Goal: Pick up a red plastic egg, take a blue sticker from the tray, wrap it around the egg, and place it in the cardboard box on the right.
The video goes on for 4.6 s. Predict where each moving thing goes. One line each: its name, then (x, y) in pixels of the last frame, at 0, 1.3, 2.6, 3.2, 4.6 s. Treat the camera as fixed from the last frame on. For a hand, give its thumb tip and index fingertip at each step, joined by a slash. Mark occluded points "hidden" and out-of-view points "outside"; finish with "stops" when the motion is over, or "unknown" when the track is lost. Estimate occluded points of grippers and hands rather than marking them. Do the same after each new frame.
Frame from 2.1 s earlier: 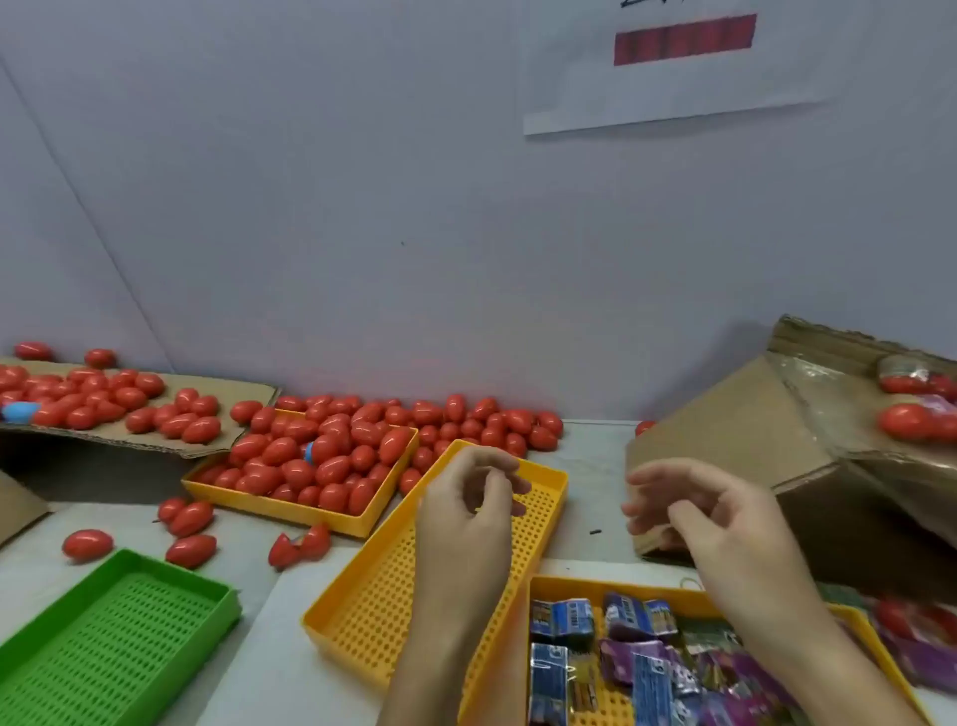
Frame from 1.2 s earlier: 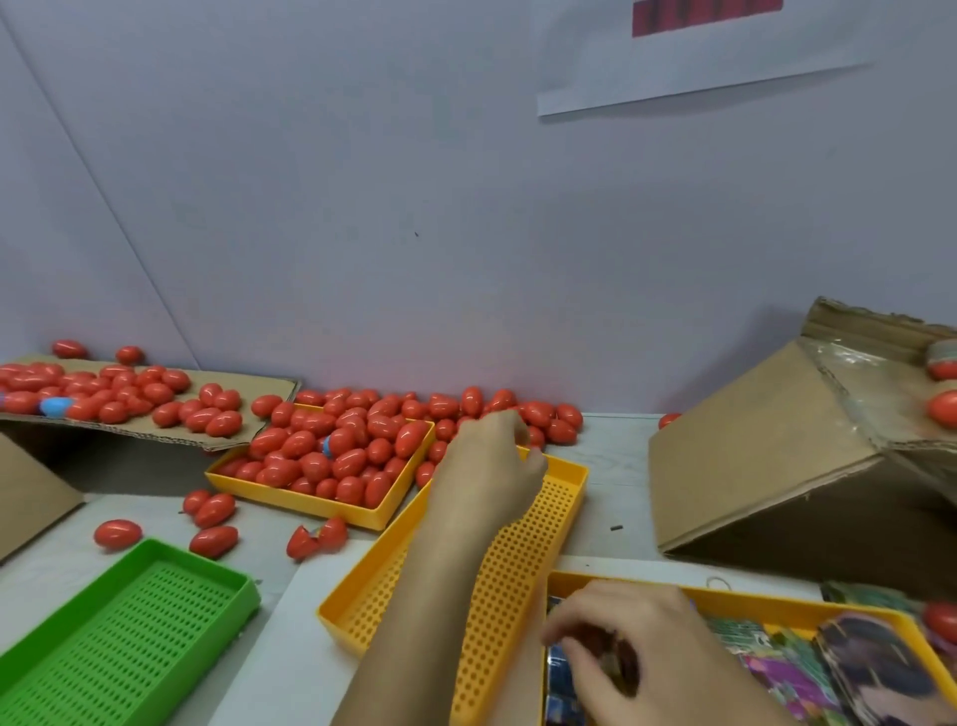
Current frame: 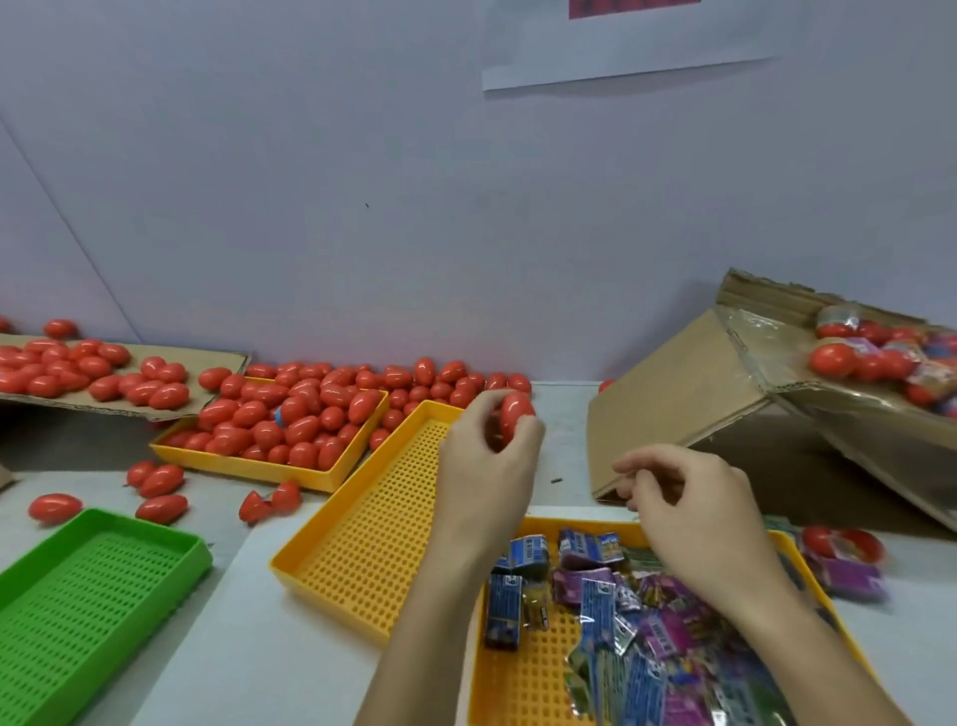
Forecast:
red plastic egg: (514, 415) (526, 482) (549, 554) (530, 480) (545, 487)
blue sticker sleeve: (597, 611) (610, 564) (630, 521) (598, 479) (614, 459)
left hand: (533, 413)/(549, 411) (529, 454)/(537, 469) (611, 600)/(591, 551) (601, 472)/(593, 496) (611, 479)/(616, 478)
right hand: (637, 469)/(610, 472) (597, 543)/(607, 560) (634, 491)/(624, 493) (617, 475)/(596, 482) (627, 448)/(607, 453)

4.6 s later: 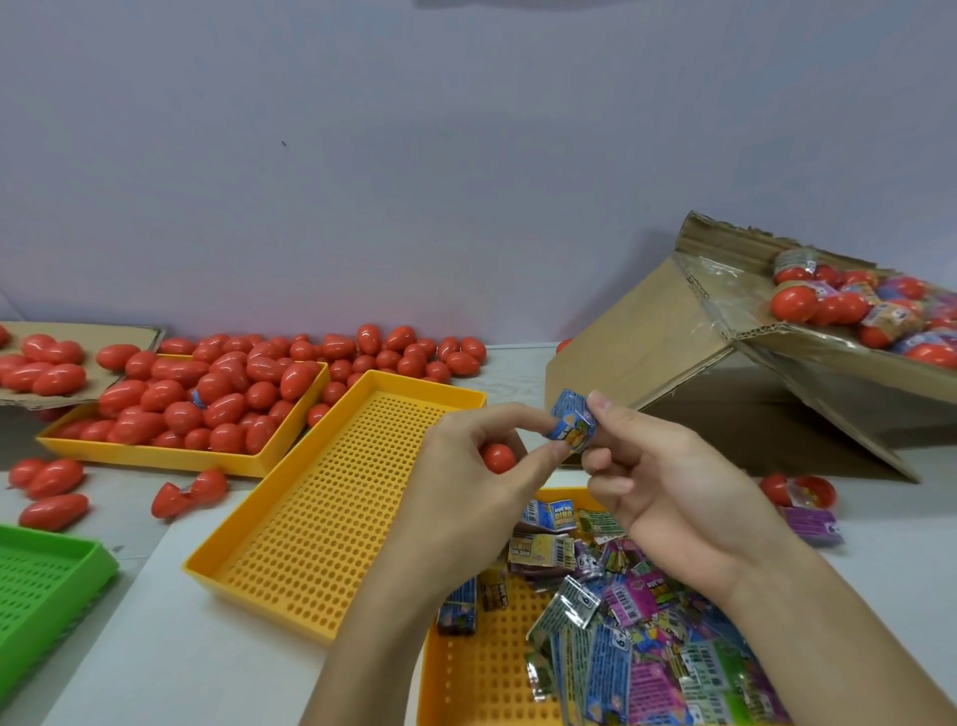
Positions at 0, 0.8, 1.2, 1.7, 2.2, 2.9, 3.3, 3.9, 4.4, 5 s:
red plastic egg: (498, 457) (499, 481) (483, 472) (497, 513) (472, 458) (483, 470) (489, 479) (489, 477) (484, 465) (487, 465)
blue sticker sleeve: (573, 421) (562, 489) (556, 480) (583, 476) (562, 461) (559, 485) (563, 494) (560, 484) (551, 447) (550, 466)
left hand: (570, 442)/(575, 441) (575, 483)/(565, 510) (557, 472)/(552, 492) (566, 478)/(565, 504) (540, 447)/(551, 461) (555, 462)/(565, 473) (563, 470)/(575, 483) (556, 458)/(568, 465) (541, 433)/(548, 419) (547, 432)/(546, 416)
right hand: (587, 407)/(565, 414) (565, 440)/(528, 445) (564, 445)/(541, 463) (587, 424)/(591, 470) (573, 438)/(569, 479) (574, 436)/(554, 450) (571, 430)/(531, 487) (563, 437)/(542, 480) (581, 419)/(540, 439) (556, 430)/(516, 461)

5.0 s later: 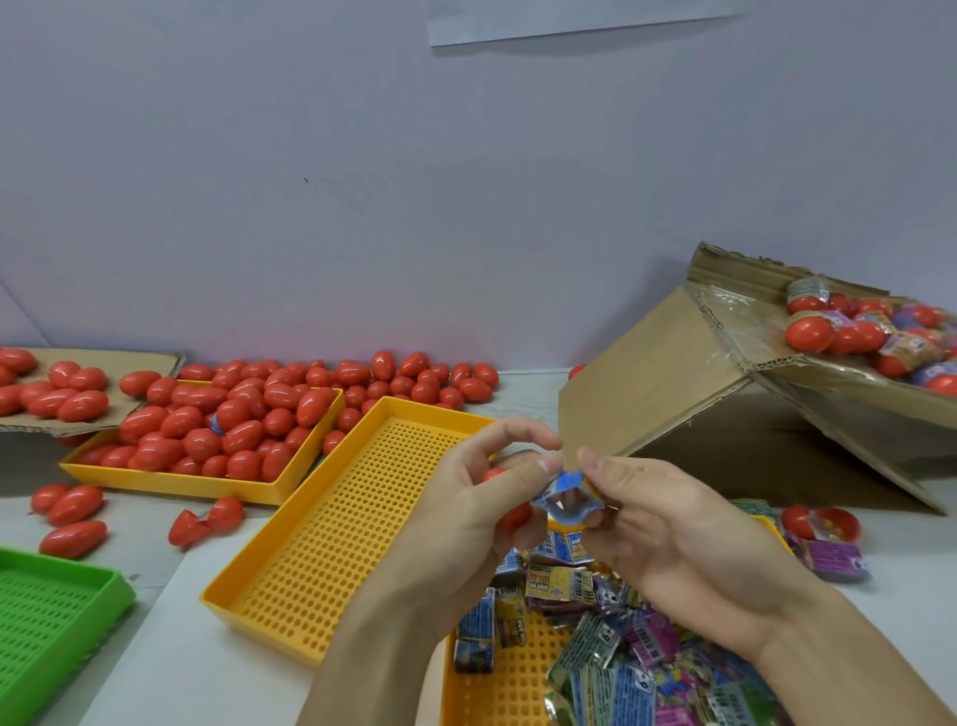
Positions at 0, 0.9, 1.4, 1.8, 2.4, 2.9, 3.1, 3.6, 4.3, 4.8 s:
red plastic egg: (507, 498) (545, 460) (568, 457) (571, 458) (566, 463) stops
blue sticker sleeve: (570, 500) (606, 443) (601, 433) (584, 445) (581, 445) (581, 453) (578, 452) stops
left hand: (566, 466)/(565, 449) (580, 478)/(566, 440) (576, 454)/(582, 438) (564, 446)/(575, 439) (575, 451)/(582, 450) (581, 459)/(570, 446) (578, 459)/(574, 446) (576, 459)/(575, 451) (582, 466)/(570, 450) (582, 458)/(576, 432)
right hand: (575, 463)/(535, 494) (630, 419)/(608, 426) (629, 422)/(602, 418) (601, 440)/(601, 416) (605, 447)/(601, 401) (601, 459)/(589, 421) (599, 457)/(581, 436) (604, 455)/(575, 427) (611, 455)/(569, 435) (597, 456)/(571, 427)

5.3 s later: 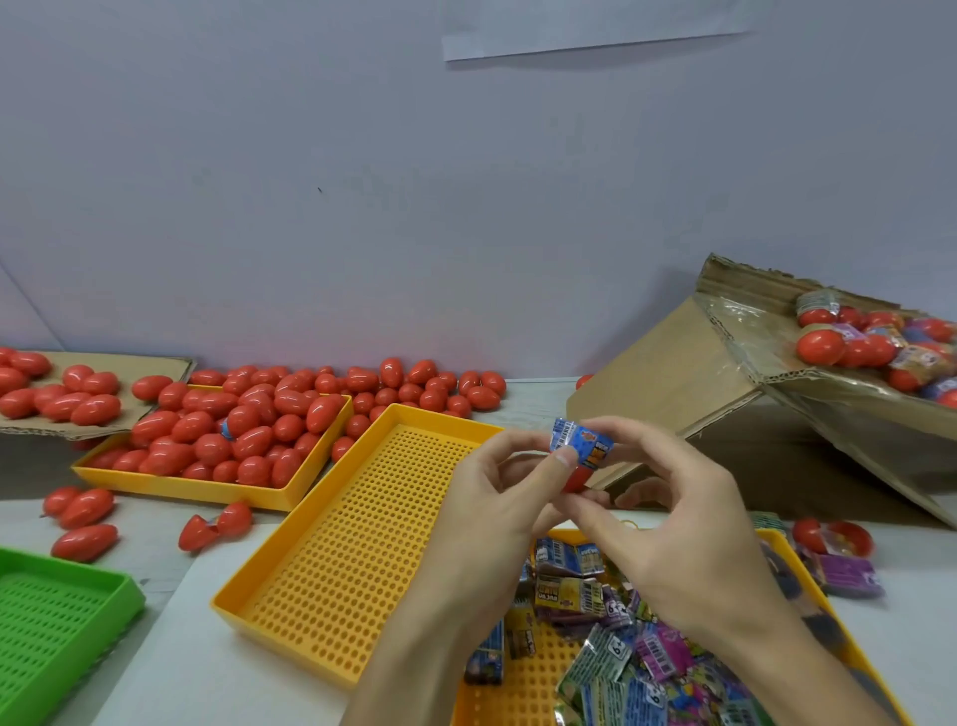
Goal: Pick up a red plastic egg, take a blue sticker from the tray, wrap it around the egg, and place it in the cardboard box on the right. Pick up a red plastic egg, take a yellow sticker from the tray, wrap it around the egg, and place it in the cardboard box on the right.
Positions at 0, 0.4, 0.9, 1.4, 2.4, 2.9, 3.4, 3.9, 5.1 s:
red plastic egg: (576, 466) (572, 481) (578, 473) (589, 454) (589, 455) (587, 466) (586, 461) (527, 430) (810, 318)
blue sticker sleeve: (580, 445) (581, 461) (583, 462) (590, 445) (589, 454) (588, 466) (586, 458) (524, 424) (817, 310)
left hand: (574, 450)/(573, 447) (577, 438)/(605, 460) (578, 436)/(623, 472) (560, 431)/(622, 461) (560, 429)/(641, 480) (575, 439)/(650, 466) (562, 429)/(620, 462) (534, 409)/(535, 414) (492, 393)/(502, 387)
right hand: (565, 496)/(571, 428) (549, 511)/(560, 441) (557, 503)/(565, 439) (570, 496)/(582, 418) (579, 506)/(572, 424) (570, 496)/(564, 427) (572, 489)/(577, 428) (606, 463)/(578, 408) (592, 484)/(565, 469)

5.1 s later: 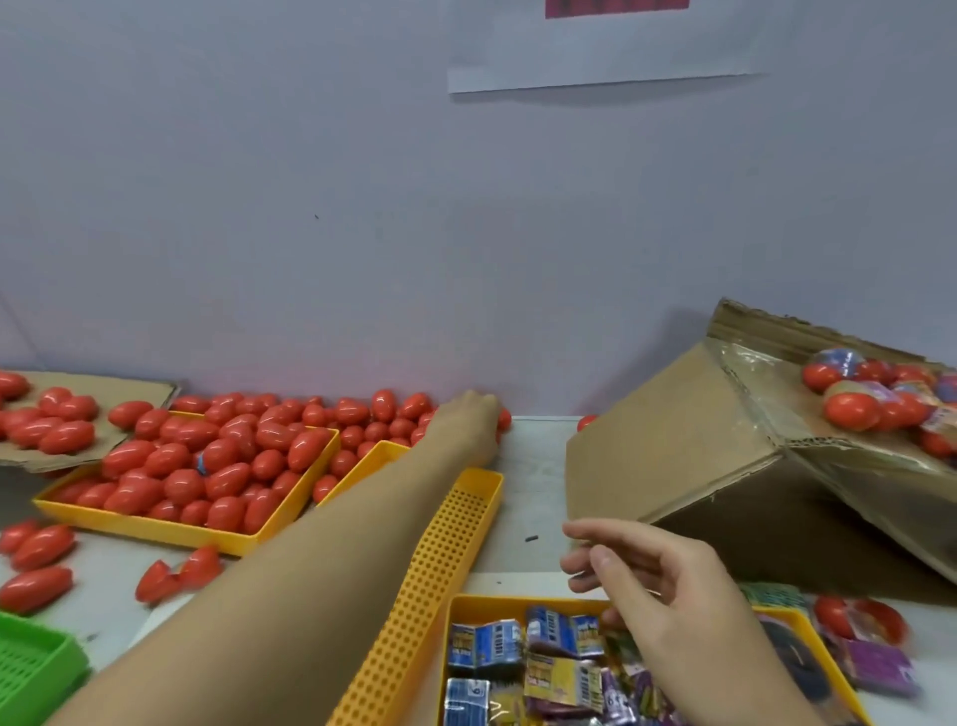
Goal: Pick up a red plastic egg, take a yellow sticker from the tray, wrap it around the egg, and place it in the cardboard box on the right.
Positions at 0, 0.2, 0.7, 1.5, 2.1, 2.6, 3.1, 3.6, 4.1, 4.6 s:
red plastic egg: hidden hidden (545, 496) (533, 539) (499, 532) (499, 534) (510, 623) (488, 576) (477, 565) (500, 571)
yellow sticker sleeve: (564, 681) (564, 681) (564, 681) (564, 681) (544, 689) (559, 612) (575, 535) (563, 533) (570, 551) (578, 550)
left hand: (488, 432)/(499, 425) (496, 423)/(494, 410) (531, 477)/(567, 485) (586, 546)/(546, 518) (488, 511)/(511, 504) (492, 513)/(515, 505) (560, 526)/(592, 593) (576, 560)/(567, 556) (556, 545)/(558, 556) (575, 569)/(573, 576)
right hand: (592, 549)/(563, 532) (607, 540)/(577, 517) (608, 531)/(575, 518) (579, 533)/(547, 517) (536, 696)/(539, 671) (558, 666)/(553, 694) (592, 540)/(587, 539) (597, 560)/(574, 530) (599, 574)/(574, 558) (602, 557)/(575, 545)

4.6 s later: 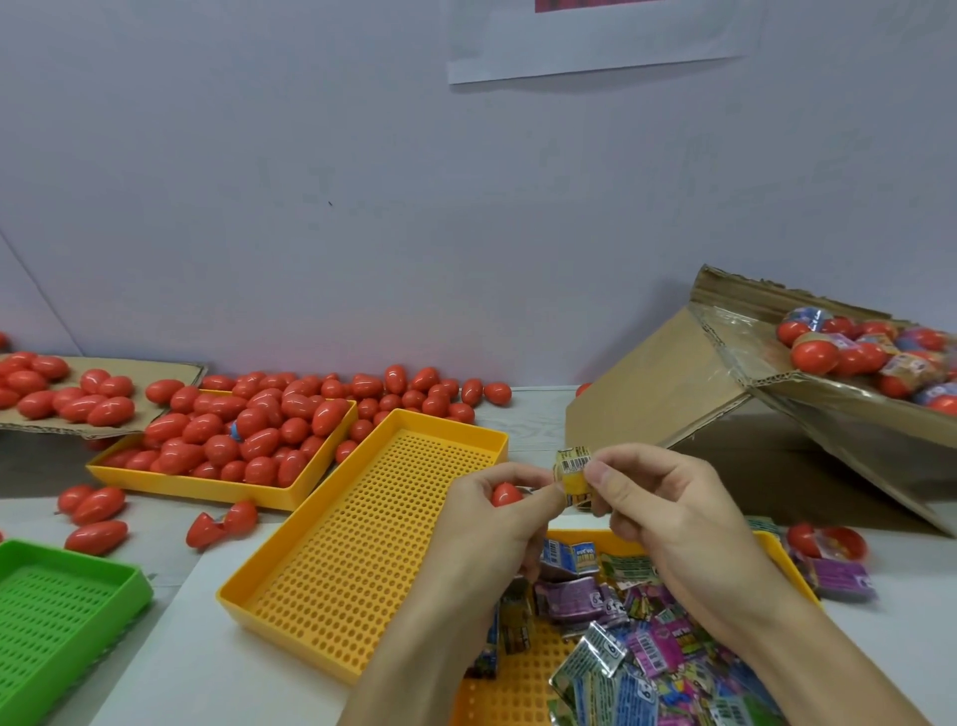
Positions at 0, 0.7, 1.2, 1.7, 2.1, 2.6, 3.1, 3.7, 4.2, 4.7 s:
red plastic egg: (507, 497) (552, 491) stops
yellow sticker sleeve: (573, 475) (600, 466) (593, 472) (581, 474) (574, 477) stops
left hand: (571, 495)/(569, 498) (594, 503)/(565, 472) (593, 518)/(570, 481) (593, 499)/(559, 447) (596, 509)/(560, 453) (600, 518)/(567, 465) (597, 515)/(566, 460) (595, 523)/(565, 463) (593, 521)/(567, 463) (606, 517)/(579, 474)
right hand: (591, 468)/(570, 469) (612, 446)/(603, 446) (605, 454)/(593, 458) (591, 467)/(581, 463) (590, 475)/(577, 473) (587, 473)/(576, 479) (592, 477)/(571, 461) (588, 479)/(566, 467) (593, 474)/(564, 467) (583, 475)/(563, 467)

